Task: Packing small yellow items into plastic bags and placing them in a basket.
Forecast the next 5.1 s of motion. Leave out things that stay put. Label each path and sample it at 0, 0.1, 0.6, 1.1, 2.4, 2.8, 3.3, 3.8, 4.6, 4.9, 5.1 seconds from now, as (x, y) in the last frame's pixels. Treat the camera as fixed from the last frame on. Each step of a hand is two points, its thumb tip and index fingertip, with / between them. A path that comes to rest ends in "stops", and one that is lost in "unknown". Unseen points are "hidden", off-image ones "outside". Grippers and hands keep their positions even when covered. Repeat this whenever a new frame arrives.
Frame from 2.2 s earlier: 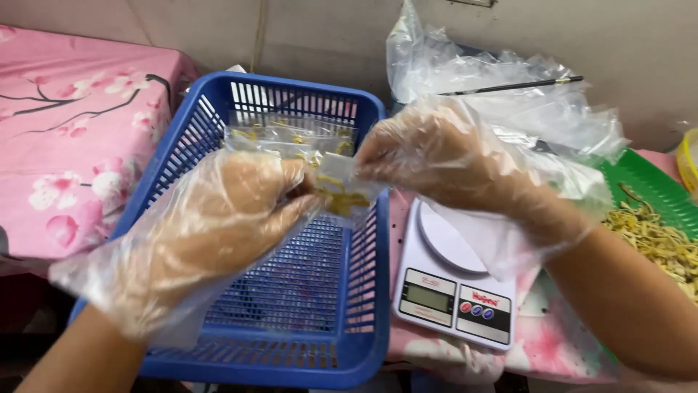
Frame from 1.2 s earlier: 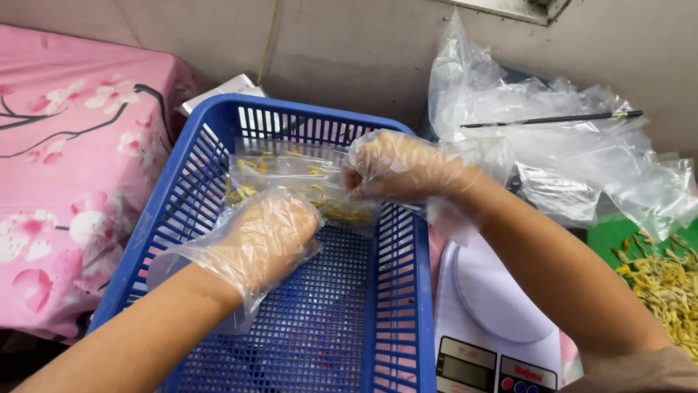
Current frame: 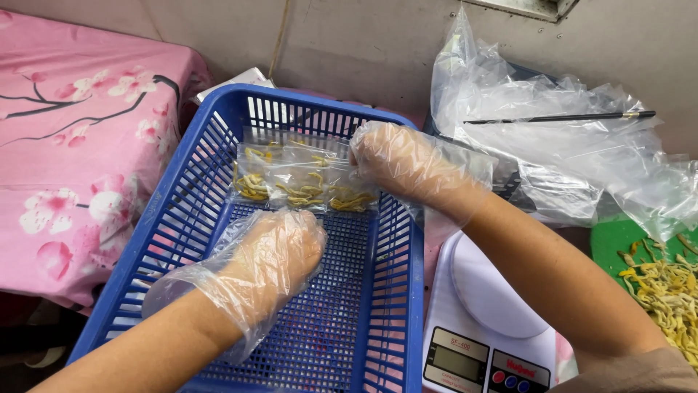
left hand: (303, 250)/(304, 246) (304, 246)/(307, 244) (426, 215)/(410, 227) (563, 180)/(547, 124) (691, 241)/(678, 238) outside outside outside (696, 309)/(694, 317) outside outside
right hand: (340, 172)/(360, 159) (349, 174)/(363, 167) (490, 170)/(492, 173) (602, 165)/(598, 133) outside outside outside outside outside outside outside

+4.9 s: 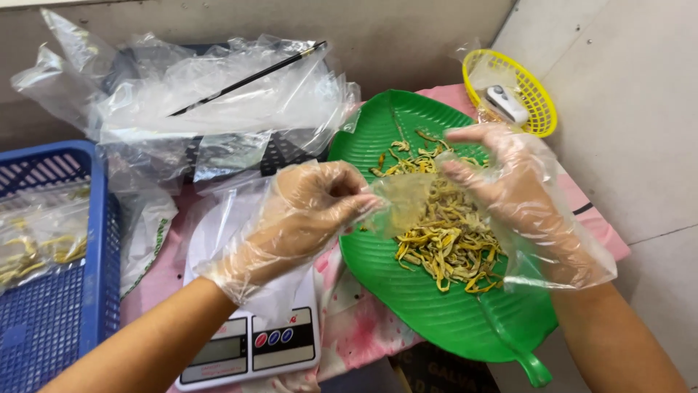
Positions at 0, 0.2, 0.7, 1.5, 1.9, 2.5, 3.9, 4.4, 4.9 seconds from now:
long clear plastic bag: (412, 202) (422, 195) (429, 206) (439, 204) (439, 214) (411, 213) (439, 250) (439, 249) (433, 250)
pinch of yellow strips: hidden hidden hidden hidden hidden hidden (445, 193) (444, 198) (453, 173)
left hand: (380, 199)/(364, 209) (399, 209)/(394, 205) (408, 191)/(406, 170) (414, 181)/(413, 184) (410, 172)/(408, 176) (394, 174)/(377, 188) (396, 217)/(392, 228) (395, 218)/(390, 230) (392, 214)/(388, 225)
right hand: (440, 164)/(448, 138) (411, 200)/(392, 162) (425, 201)/(436, 202) (436, 180)/(416, 134) (433, 187)/(440, 204) (414, 226)/(414, 219) (463, 181)/(457, 183) (443, 183)/(440, 188) (452, 170)/(452, 171)

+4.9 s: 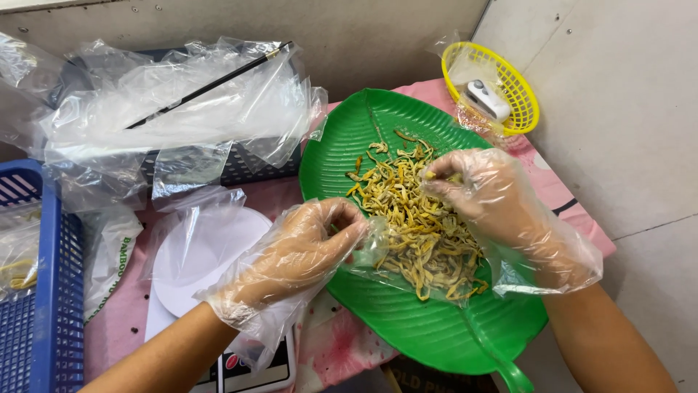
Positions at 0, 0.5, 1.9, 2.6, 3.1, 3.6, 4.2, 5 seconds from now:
long clear plastic bag: (409, 260) (393, 257) (395, 278) (384, 282) (365, 269) (361, 243) (360, 232) (357, 252)
pinch of yellow strips: (430, 177) (389, 213) (369, 238) (369, 238) hidden hidden hidden hidden
left hand: (365, 225)/(362, 235) (361, 217)/(364, 226) (356, 214)/(357, 219) (364, 197)/(366, 200) (347, 175)/(354, 189) (355, 219)/(356, 232) (349, 209)/(345, 214) (370, 197)/(362, 218)
right hand: (427, 174)/(429, 175) (373, 211)/(372, 203) (384, 220)/(364, 224) (365, 242)/(364, 233) (381, 218)/(371, 204) (390, 195)/(385, 177) (396, 186)/(402, 185) (371, 237)/(369, 218)

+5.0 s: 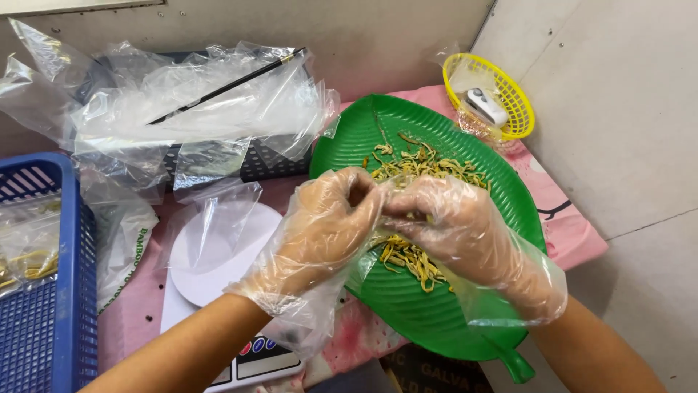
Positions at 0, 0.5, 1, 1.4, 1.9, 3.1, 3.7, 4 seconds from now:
long clear plastic bag: (369, 240) (376, 225) (376, 229) (377, 229) (383, 229) (399, 228) (388, 230) (385, 227)
left hand: (382, 189)/(373, 210) (371, 190)/(367, 207) (368, 198)/(361, 217) (374, 196)/(368, 216) (380, 197)/(371, 217) (392, 206)/(389, 223) (386, 203)/(382, 223) (380, 196)/(380, 217)
right hand: (382, 225)/(381, 207) (422, 256)/(419, 213) (441, 229)/(439, 213) (433, 216)/(428, 178) (445, 207)/(446, 193) (417, 202)/(413, 167) (403, 198)/(407, 175) (400, 194)/(408, 178)

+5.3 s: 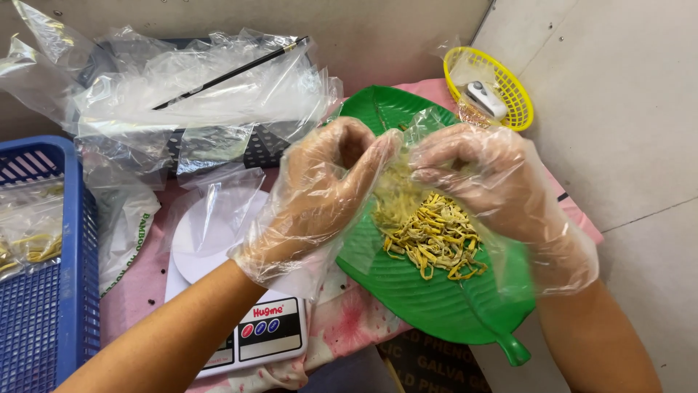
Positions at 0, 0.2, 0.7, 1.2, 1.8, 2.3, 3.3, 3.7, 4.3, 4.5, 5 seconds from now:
long clear plastic bag: (389, 196) (391, 193) (396, 129) (390, 167) (405, 220) (421, 211) (410, 206) (414, 212) stops
pinch of yellow strips: hidden hidden (379, 224) (398, 249) (414, 240) (435, 215) (417, 187) (422, 198) (427, 199) (422, 200) (413, 199)
left hand: (388, 138)/(372, 163) (402, 167)/(374, 124) (406, 149)/(402, 156) (390, 128)/(385, 150) (409, 200)/(421, 158) (385, 204)/(377, 207) (407, 229)/(403, 212) (401, 222)/(363, 218) (403, 218)/(363, 227) (386, 191)/(372, 220) (381, 190)/(373, 199)
right hand: (417, 177)/(421, 169) (420, 164)/(425, 160) (399, 175)/(364, 161) (424, 224)/(377, 223) (443, 208)/(395, 202) (469, 209)/(413, 185) (450, 163)/(413, 160) (445, 169)/(416, 174) (440, 166)/(420, 180) (436, 173)/(425, 175) (426, 188)/(419, 178)

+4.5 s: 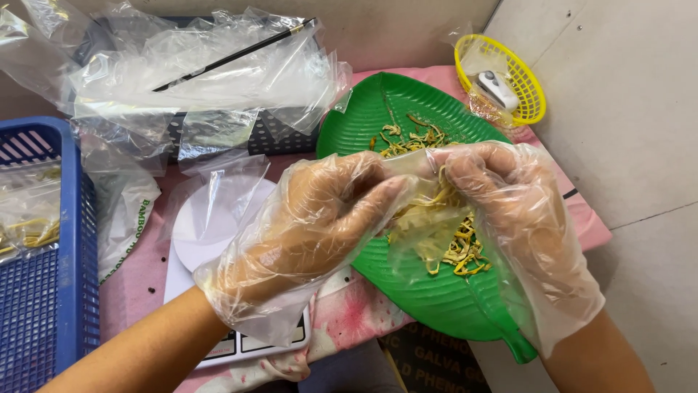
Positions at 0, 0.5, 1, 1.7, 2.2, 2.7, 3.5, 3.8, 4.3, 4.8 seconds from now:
long clear plastic bag: (423, 207) (423, 205) (416, 207) (415, 207) (412, 196) (417, 203) (426, 202) (419, 206) (412, 211) (407, 214)
pinch of yellow strips: (434, 194) (425, 192) (427, 180) (425, 185) (434, 166) (437, 171) (438, 171) (440, 170) (434, 174) hidden
left hand: (398, 184)/(381, 214) (393, 183)/(384, 192) (399, 186)/(381, 196) (405, 197)/(371, 220) (393, 201)/(374, 218) (399, 212)/(382, 224) (404, 192)/(379, 218) (415, 190)/(375, 198) (412, 173)/(375, 196) (414, 174)/(379, 199)
right hand: (450, 166)/(437, 168) (438, 181)/(429, 171) (429, 196)/(426, 180) (440, 184)/(427, 179) (428, 181)/(429, 156) (432, 180)/(436, 164) (439, 186)/(450, 179) (433, 188)/(443, 187) (449, 160)/(426, 156) (419, 160)/(415, 152)

